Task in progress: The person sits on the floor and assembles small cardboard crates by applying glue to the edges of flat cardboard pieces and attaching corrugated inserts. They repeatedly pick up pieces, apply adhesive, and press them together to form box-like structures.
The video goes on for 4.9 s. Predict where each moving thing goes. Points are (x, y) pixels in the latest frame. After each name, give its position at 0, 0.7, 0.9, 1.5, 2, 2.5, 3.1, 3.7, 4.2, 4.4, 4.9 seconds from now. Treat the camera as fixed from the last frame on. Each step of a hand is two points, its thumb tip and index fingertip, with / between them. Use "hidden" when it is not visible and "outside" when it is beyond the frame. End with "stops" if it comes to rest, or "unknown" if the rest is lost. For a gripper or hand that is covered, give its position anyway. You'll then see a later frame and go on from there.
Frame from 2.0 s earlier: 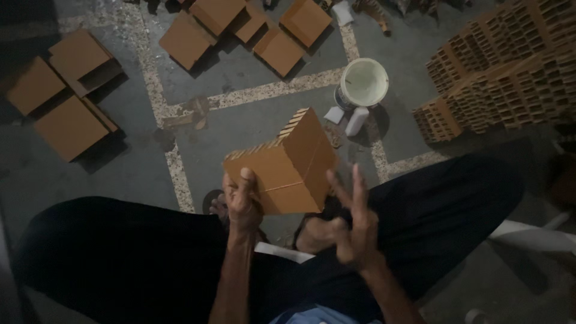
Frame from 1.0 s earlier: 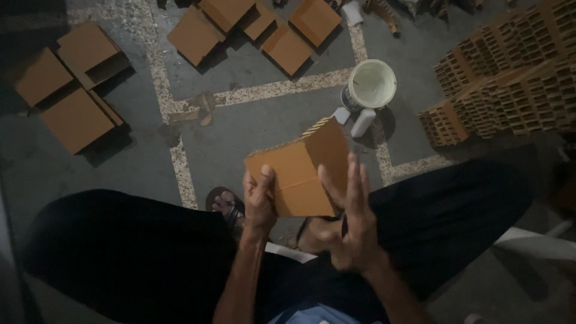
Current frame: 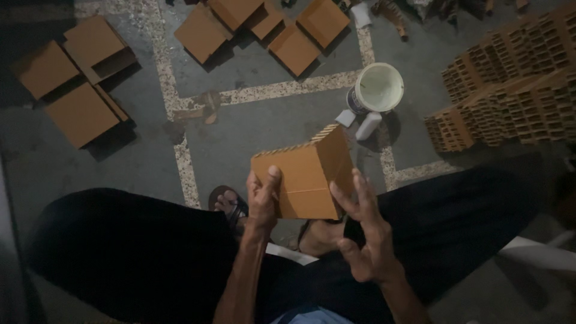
folded cardboard corner with band: (304, 176) (295, 153) (300, 152) hidden hidden hidden hidden hidden hidden hidden hidden
three-panel honeycomb cardboard piece: (295, 37) (295, 37) (295, 37) (295, 37) (295, 37) (278, 70) (269, 156) (261, 151) (267, 149) (269, 152) (271, 159)
left hand: (274, 169)/(280, 162) (257, 165)/(270, 153) (270, 167)/(271, 156) (254, 161)/(258, 153) (273, 164)/(267, 159) (266, 173)/(255, 176) (264, 175)/(236, 185) (271, 176)/(240, 178) (252, 127)/(242, 120) (259, 133)/(258, 123) (271, 154)/(276, 132)
right hand: (343, 235)/(350, 180) (317, 221)/(342, 188) (298, 202)/(337, 163) (504, 106)/(493, 93) (289, 86)/(308, 50) (278, 102)/(300, 79) (303, 163)/(321, 141) (281, 162)/(293, 148) (286, 161)/(292, 146) (286, 160)/(293, 146) (286, 158)/(295, 142)

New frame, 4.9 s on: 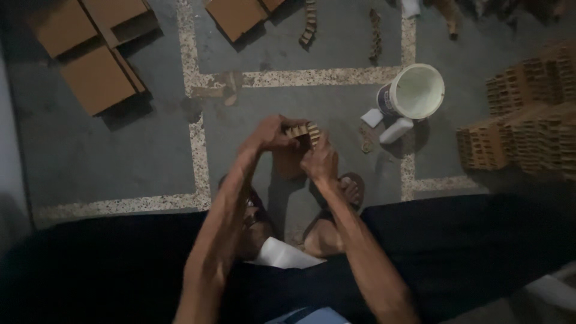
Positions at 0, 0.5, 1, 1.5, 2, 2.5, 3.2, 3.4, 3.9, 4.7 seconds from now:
three-panel honeycomb cardboard piece: (295, 149) (297, 150) (297, 154) (305, 157) (304, 155) (306, 155) (303, 164) (303, 164) (303, 164) (307, 158)
thin rubber band: hidden hidden hidden hidden hidden (352, 137) (320, 132) (311, 140) (293, 162) hidden
left hand: (295, 144)/(305, 121) (299, 139)/(308, 124) (304, 134)/(301, 122) (307, 135)/(300, 126) (312, 138)/(301, 124) (308, 133)/(305, 123) (319, 136)/(314, 118) (301, 134)/(307, 129) (262, 155)/(270, 128) (316, 141)/(279, 105)
right hand: (310, 149)/(322, 134) (310, 151)/(324, 128) (300, 155)/(312, 131) (357, 136)/(368, 134) (368, 137)/(370, 135) (351, 131)/(351, 129) (323, 134)/(322, 130) (335, 134)/(332, 124) (319, 164)/(324, 125) (320, 168)/(320, 147)

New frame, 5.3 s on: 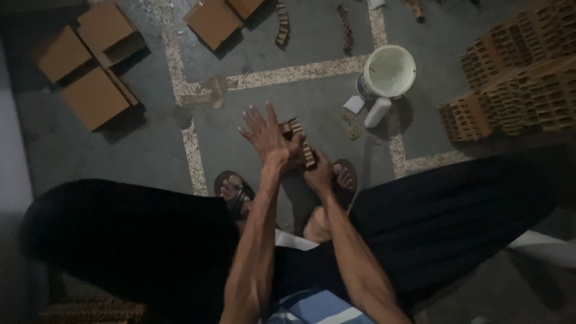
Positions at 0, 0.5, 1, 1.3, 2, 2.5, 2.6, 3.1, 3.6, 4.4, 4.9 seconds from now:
three-panel honeycomb cardboard piece: (295, 144) (277, 117) (288, 132) (285, 131) (264, 122) (275, 124) (276, 127) (265, 127) (267, 132) stops
small white foam square: (354, 103) (354, 103) (354, 103) (356, 102) (360, 100) (325, 109) (325, 112) (325, 126) (318, 86) (322, 80) (331, 81)
thin rubber band: hidden hidden (292, 132) (292, 131) (290, 128) (289, 126) (290, 128) (278, 125) (288, 128) stops
left hand: (305, 133)/(266, 102) (313, 145)/(291, 118) (258, 126)/(265, 121) (254, 124)/(262, 122) (244, 122)/(244, 122) (262, 128)/(263, 128) (263, 127)/(263, 128) (249, 128)/(250, 129) (259, 126)/(256, 120) stops
right hand: (305, 162)/(309, 151) (298, 149)/(302, 149) (358, 121)/(342, 110) (361, 119)/(357, 101) (340, 104)/(351, 98) (324, 120)/(326, 118) (325, 120)/(326, 116) (322, 125)/(327, 113) (319, 88)/(314, 75) (327, 80)/(318, 70) (319, 94)/(317, 78)

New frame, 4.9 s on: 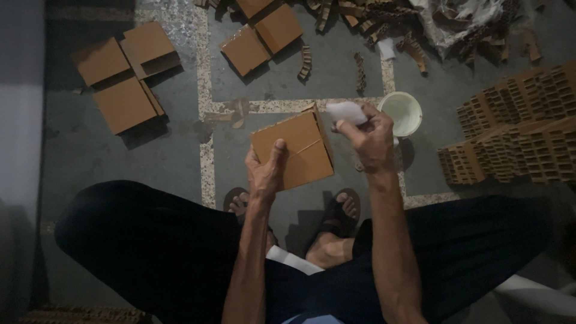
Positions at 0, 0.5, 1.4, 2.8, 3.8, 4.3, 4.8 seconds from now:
three-panel honeycomb cardboard piece: (294, 149) (297, 150) (290, 143) (286, 146) (291, 138) (291, 148) (299, 168)
small white foam square: (347, 112) (329, 112) (360, 102) (365, 153) stops
narrow corrugated cardboard strip: (360, 73) (360, 73) (360, 73) (360, 73) (337, 65) (331, 137) (347, 174)
thin rubber band: (308, 147) (310, 146) hidden hidden hidden (304, 151) (319, 168)
left hand: (282, 144)/(278, 139) (284, 143)/(281, 139) (273, 140)/(272, 139) (269, 142)/(271, 142) (264, 136)/(269, 137) (271, 140)/(271, 136) (292, 166)/(284, 155)
right hand: (341, 122)/(340, 108) (338, 127)/(332, 104) (359, 110)/(374, 88) (439, 100)/(456, 82) (334, 81)/(339, 76) (342, 150)/(338, 143) (348, 181)/(349, 177)

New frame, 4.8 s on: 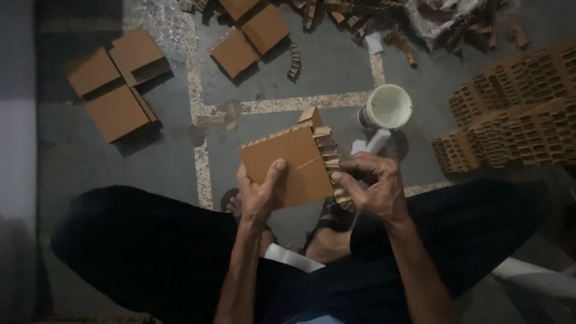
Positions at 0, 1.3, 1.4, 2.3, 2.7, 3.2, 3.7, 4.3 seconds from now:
three-panel honeycomb cardboard piece: (288, 165) (298, 184) (299, 184) (299, 176) (294, 175) (295, 176) (297, 178) (292, 173)
narrow corrugated cardboard strip: (333, 167) (333, 168) (328, 145) (351, 155) (325, 180) (333, 191) (331, 174) (351, 209)
thin rubber band: (308, 164) (314, 187) (316, 187) (305, 179) (296, 189) (298, 188) (303, 185) (296, 181)
left hand: (281, 163)/(273, 153) (290, 180)/(287, 173) (291, 181)/(286, 172) (267, 176)/(279, 166) (273, 177)/(279, 167) (274, 177)/(279, 165) (279, 177)/(283, 170) (265, 176)/(271, 167)
right hand: (337, 175)/(338, 170) (332, 166)/(334, 160) (335, 159)/(334, 152) (359, 168)/(357, 152) (335, 193)/(331, 188) (332, 201)/(332, 195) (338, 191)/(337, 184) (355, 223)/(350, 216)

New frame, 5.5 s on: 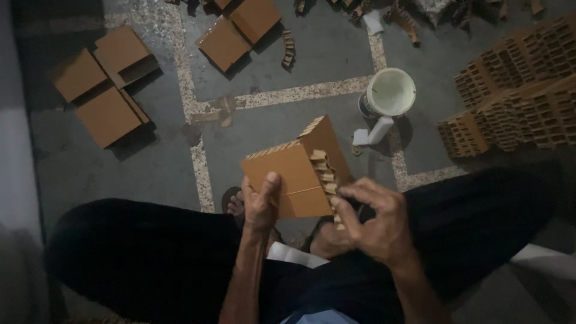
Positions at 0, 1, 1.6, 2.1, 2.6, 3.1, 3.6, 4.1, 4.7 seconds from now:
three-panel honeycomb cardboard piece: (295, 171) (291, 170) (290, 169) (292, 175) (239, 151) hidden hidden hidden hidden
three-panel honeycomb cardboard piece: (239, 25) (239, 25) (239, 25) (239, 25) (239, 25) (239, 25) (239, 25) (220, 1) outside
narrow corrugated cardboard strip: (329, 189) (330, 204) (306, 218) (340, 192) (337, 185) (327, 187) (323, 197) (310, 200) (315, 198)
thin rubber band: (302, 191) (296, 193) (292, 193) (294, 201) hidden hidden hidden hidden hidden
left hand: (271, 175)/(277, 162) (265, 176)/(269, 163) (252, 177)/(265, 161) (254, 181)/(265, 164) (208, 166)/(219, 150) (571, 167)/outside (217, 93)/(200, 98) (229, 56)/(218, 68) (224, 27)/(210, 16)
right hand: (338, 199)/(338, 190) (339, 213)/(340, 208) (332, 220)/(327, 206) (362, 187)/(358, 179) (349, 200)/(345, 187) (339, 198)/(334, 191) (332, 200)/(327, 194) (320, 201)/(319, 192) (327, 203)/(324, 199)

